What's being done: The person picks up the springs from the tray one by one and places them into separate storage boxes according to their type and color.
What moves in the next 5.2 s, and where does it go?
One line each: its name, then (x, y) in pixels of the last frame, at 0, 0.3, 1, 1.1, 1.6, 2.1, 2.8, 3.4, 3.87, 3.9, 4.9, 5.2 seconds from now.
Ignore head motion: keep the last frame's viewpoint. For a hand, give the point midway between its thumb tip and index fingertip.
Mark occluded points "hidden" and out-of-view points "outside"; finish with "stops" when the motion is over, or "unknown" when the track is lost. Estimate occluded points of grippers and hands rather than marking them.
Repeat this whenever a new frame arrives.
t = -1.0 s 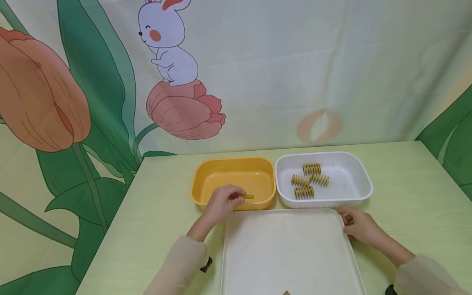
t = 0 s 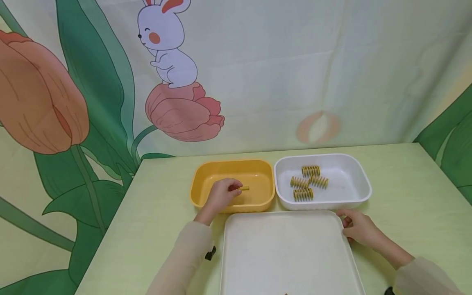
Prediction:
small yellow spring: (244, 188) (244, 187) (244, 187) (244, 187) (243, 189) (242, 191) (241, 197) (241, 197) hidden hidden hidden hidden
left hand: (236, 185) (236, 184) (237, 184) (236, 184) (236, 186) (234, 187) (232, 185) (232, 187) (232, 188) (232, 188) (239, 194) (240, 197)

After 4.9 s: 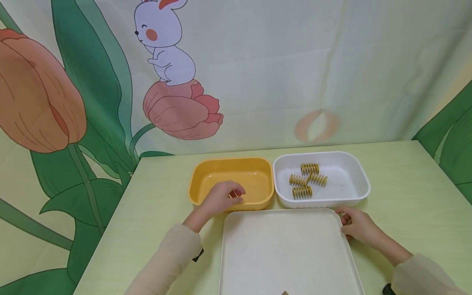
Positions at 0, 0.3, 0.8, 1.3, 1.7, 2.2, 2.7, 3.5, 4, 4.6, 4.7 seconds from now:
left hand: (237, 192) (239, 195) (245, 205) (249, 214) (251, 220) (253, 230) (257, 242) (262, 258) (265, 268) (269, 274) (270, 275)

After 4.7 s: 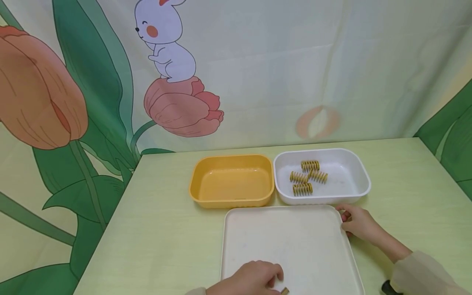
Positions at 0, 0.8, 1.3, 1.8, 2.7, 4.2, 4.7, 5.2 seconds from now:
small yellow spring: (285, 292) (278, 290) (273, 289) (277, 273) (272, 251) (259, 219) (257, 209) (252, 200)
left hand: (270, 271) (271, 275) (269, 279) (263, 259) (260, 240) (250, 213) (248, 204) (243, 197)

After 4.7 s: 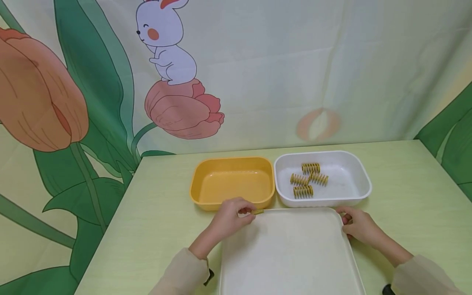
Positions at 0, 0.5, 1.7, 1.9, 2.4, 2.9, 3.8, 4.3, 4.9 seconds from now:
small yellow spring: (257, 211) (252, 203) (247, 190) (247, 189) (248, 186) (249, 186) (247, 184) (242, 185) (242, 188)
left hand: (248, 207) (243, 199) (239, 189) (239, 187) (241, 184) (241, 183) (240, 181) (236, 181) (235, 184)

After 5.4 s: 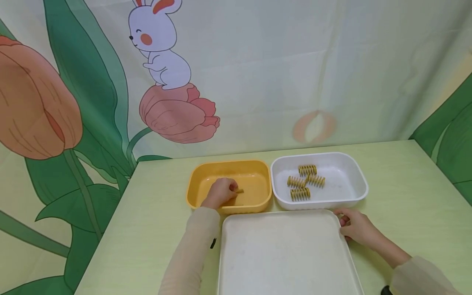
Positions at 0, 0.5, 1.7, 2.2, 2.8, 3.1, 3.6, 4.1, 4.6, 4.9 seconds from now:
left hand: (232, 187) (232, 186) (234, 186) (236, 188) (238, 194) (239, 196) (243, 202) (246, 207) (250, 215) (253, 220)

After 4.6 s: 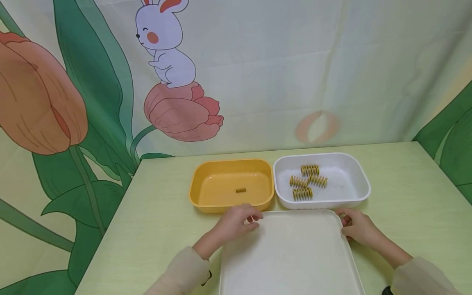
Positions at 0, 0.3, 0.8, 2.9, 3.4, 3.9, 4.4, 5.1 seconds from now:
left hand: (252, 214) (255, 219) (260, 226) (286, 270) (291, 275) (293, 277) (295, 280) (294, 283)

